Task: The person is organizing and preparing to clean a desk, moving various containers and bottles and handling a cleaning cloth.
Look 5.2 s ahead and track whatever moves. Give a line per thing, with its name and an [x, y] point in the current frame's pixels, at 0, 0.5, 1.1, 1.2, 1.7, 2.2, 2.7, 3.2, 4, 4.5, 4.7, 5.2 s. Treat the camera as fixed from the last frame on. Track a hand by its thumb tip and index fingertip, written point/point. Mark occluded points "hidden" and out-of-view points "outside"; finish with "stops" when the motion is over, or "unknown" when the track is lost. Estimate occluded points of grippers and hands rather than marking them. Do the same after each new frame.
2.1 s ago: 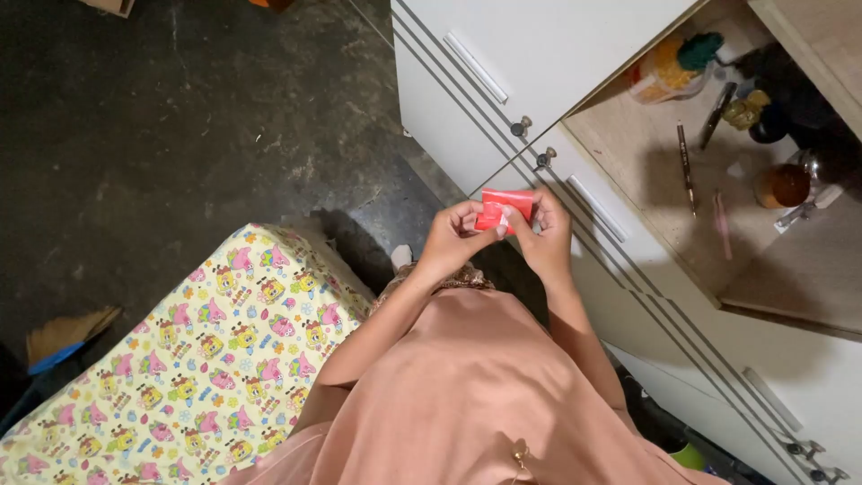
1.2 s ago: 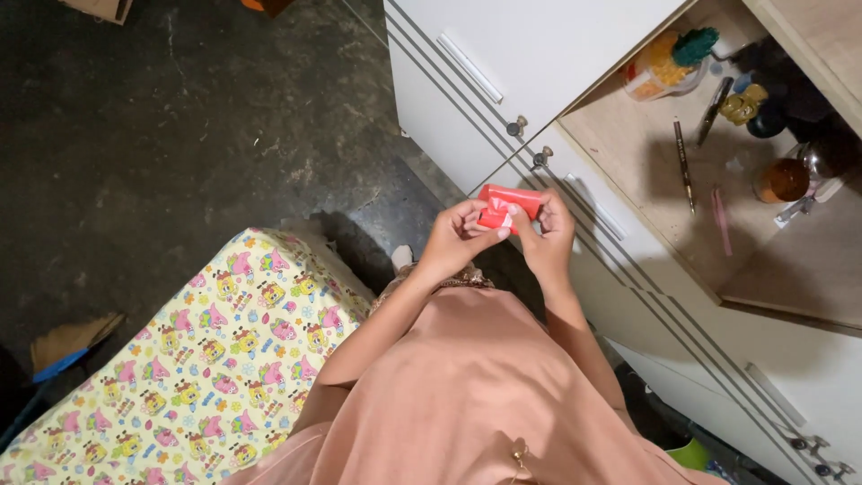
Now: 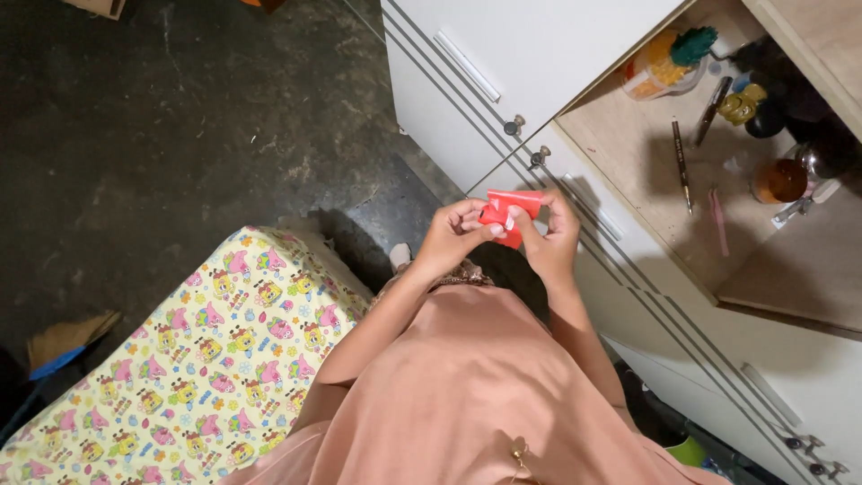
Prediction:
roll of red plastic bags: [500, 228] [497, 219] [497, 226] [498, 225] [493, 221] [491, 216] [491, 222] [482, 232] [524, 274] [490, 262] [486, 260] [490, 253]
red plastic bag: [516, 203] [514, 202] [513, 203] [514, 202] [509, 201] [519, 200] [521, 205] [582, 189] [570, 228] [557, 265] [554, 265] [548, 252]
left hand: [508, 231]/[503, 210] [508, 231]/[500, 205] [512, 235]/[505, 203] [510, 232]/[505, 202] [509, 234]/[500, 217] [504, 229]/[504, 203] [500, 235]/[499, 208] [488, 241]/[487, 212] [498, 312]/[507, 307] [500, 264]/[506, 249] [498, 263]/[503, 247] [499, 267]/[505, 238]
right hand: [507, 207]/[525, 206] [507, 207]/[521, 205] [508, 209]/[521, 208] [512, 207]/[524, 207] [492, 216]/[500, 203] [496, 198]/[502, 197] [500, 202]/[506, 198] [578, 177]/[588, 183] [600, 259]/[595, 257] [510, 264]/[517, 244] [509, 260]/[515, 256] [508, 247]/[513, 244]

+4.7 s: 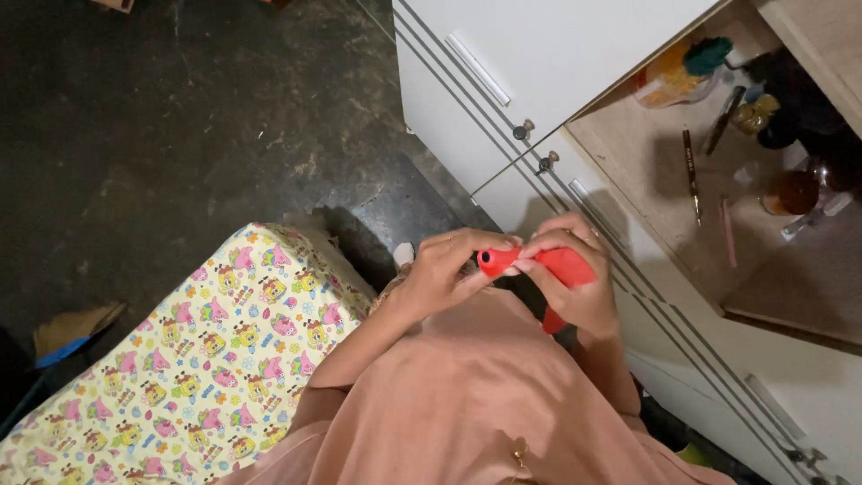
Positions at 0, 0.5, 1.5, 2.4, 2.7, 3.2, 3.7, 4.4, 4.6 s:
roll of red plastic bags: [497, 260] [500, 253] [502, 242] [682, 233] [770, 250] [760, 258] stops
red plastic bag: [564, 267] [559, 253] [558, 259] [604, 314] [656, 294] [594, 257] [489, 206] [419, 185] [379, 186]
left hand: [509, 264]/[515, 247] [509, 267]/[516, 238] [506, 259]/[504, 225] [554, 257]/[568, 226] [545, 255]/[560, 229] [577, 291]/[578, 241] [488, 235]/[476, 261] [362, 247]/[361, 232] [344, 200]/[357, 175]
right hand: [519, 261]/[525, 256] [519, 247]/[523, 245] [510, 263]/[514, 235] [698, 246]/[674, 260] [783, 266]/[757, 251] [667, 220]/[613, 201] [501, 194]/[523, 147] [444, 155]/[457, 100] [388, 179]/[389, 160]

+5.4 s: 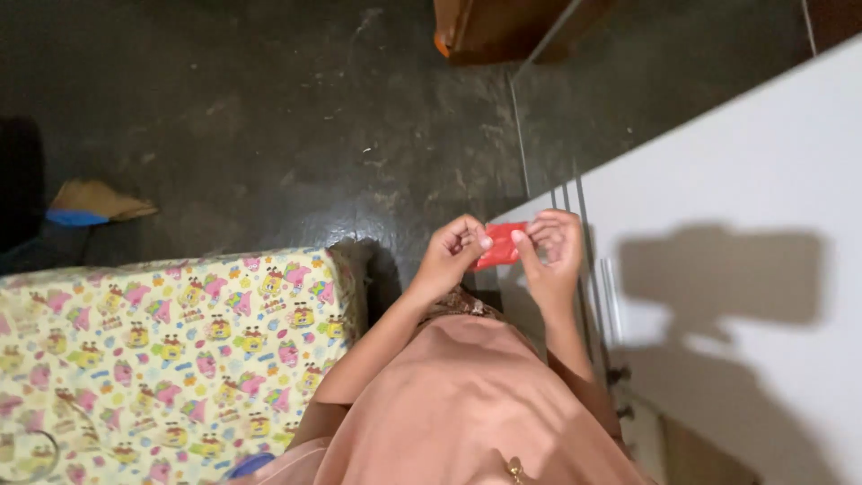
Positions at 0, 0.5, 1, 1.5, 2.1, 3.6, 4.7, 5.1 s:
red plastic bag: [501, 245] [502, 147] [410, 52] outside outside outside outside outside
left hand: [488, 241]/[486, 240] [502, 157]/[498, 144] [379, 42]/[389, 45] outside outside outside outside outside
right hand: [517, 231]/[542, 215] [503, 142]/[502, 145] [439, 43]/[443, 58] outside outside outside outside outside

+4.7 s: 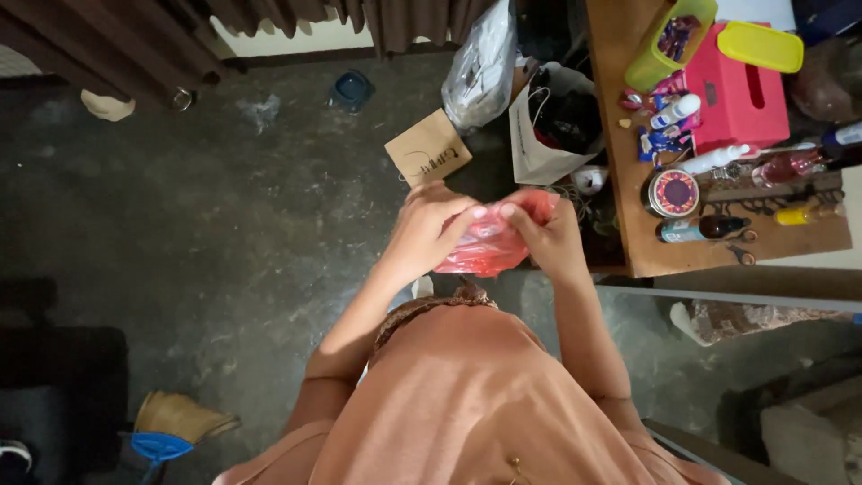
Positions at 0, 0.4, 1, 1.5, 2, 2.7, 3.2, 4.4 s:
red plastic bag: [488, 242] [487, 235] [475, 199] [514, 221] [540, 238] [515, 243] [529, 225] [492, 240]
left hand: [479, 211]/[481, 218] [482, 225]/[474, 220] [495, 219]/[480, 221] [521, 229]/[518, 231] [485, 200]/[489, 207] [499, 238]/[522, 220] [469, 216]/[479, 197] [433, 237]/[434, 230]
right hand: [504, 205]/[498, 210] [489, 194]/[491, 181] [489, 209]/[491, 209] [519, 236]/[520, 231] [603, 238]/[598, 240] [516, 268]/[545, 240] [595, 243]/[600, 248] [557, 248]/[559, 239]

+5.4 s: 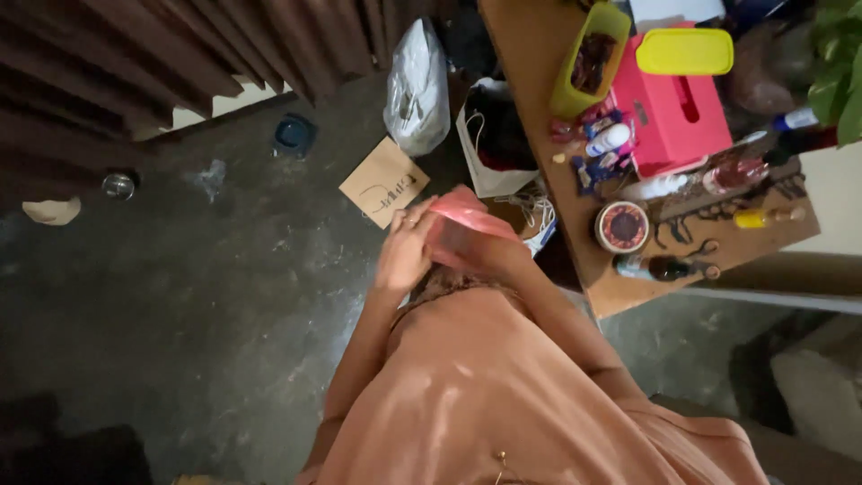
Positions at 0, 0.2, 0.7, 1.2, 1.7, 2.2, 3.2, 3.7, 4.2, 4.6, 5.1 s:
red plastic bag: [465, 230] [485, 205] [487, 162] [477, 46] [489, 19] [506, 9] [494, 8] outside [516, 38] outside outside
crumpled white tissue: hidden outside outside outside outside outside outside [545, 53] [524, 34] [503, 16] [454, 0]
left hand: [425, 249]/[439, 215] [439, 225]/[449, 190] [459, 167]/[448, 144] [452, 43]/[447, 8] [462, 14]/outside [474, 6]/outside [469, 4]/outside outside [514, 15]/outside outside outside
right hand: [447, 254]/[437, 237] [458, 216]/[452, 198] [494, 143]/[489, 130] outside outside outside outside [538, 41]/[540, 36] [510, 89]/[513, 90] [510, 33]/[510, 36] outside

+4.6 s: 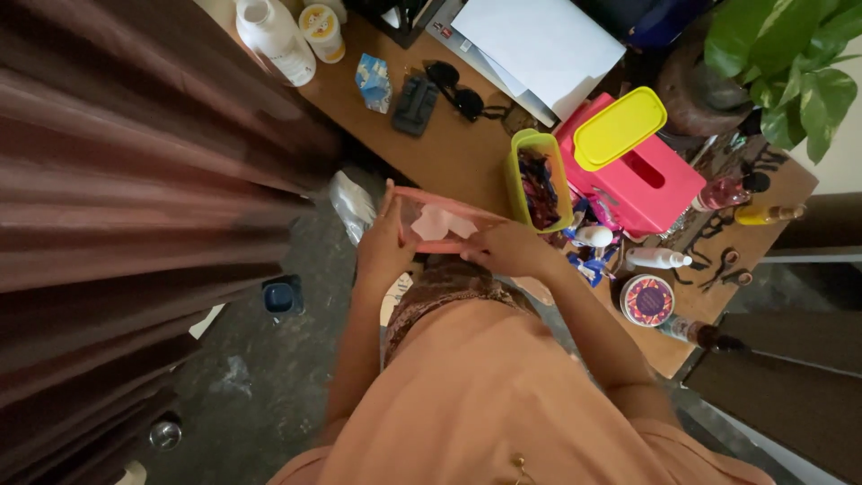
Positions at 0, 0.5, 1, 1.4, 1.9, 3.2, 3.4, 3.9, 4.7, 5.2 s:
red plastic bag: [444, 222] [394, 231] [399, 214] [459, 188] [429, 184] [473, 122] [485, 127] [468, 140] [479, 139] [479, 139]
crumpled white tissue: [440, 224] [387, 236] [395, 221] hidden hidden hidden hidden hidden hidden hidden
small blue and white packet: [373, 82] [373, 82] [428, 90] [472, 188] [416, 185] [473, 120] [473, 122] [474, 126] hidden hidden
yellow container lid: [620, 128] [620, 128] [620, 128] [620, 128] [620, 128] [629, 127] [572, 161] [550, 171] [553, 184] [547, 187]
left hand: [410, 240]/[400, 192] [377, 257]/[339, 209] [386, 238]/[349, 189] [458, 211]/[442, 148] [380, 197]/[395, 175] [448, 151]/[427, 106] [460, 159]/[444, 119] [434, 149]/[419, 126] [537, 139]/[543, 127] [537, 146]/[538, 131]
right hand: [464, 255]/[461, 242] [402, 104]/[373, 59] [434, 92]/[453, 58] [466, 204]/[473, 163] [463, 195]/[469, 173] [607, 164]/[616, 160] [556, 198]/[569, 179] [525, 195]/[537, 190] [574, 210]/[585, 203] [568, 222]/[555, 231]

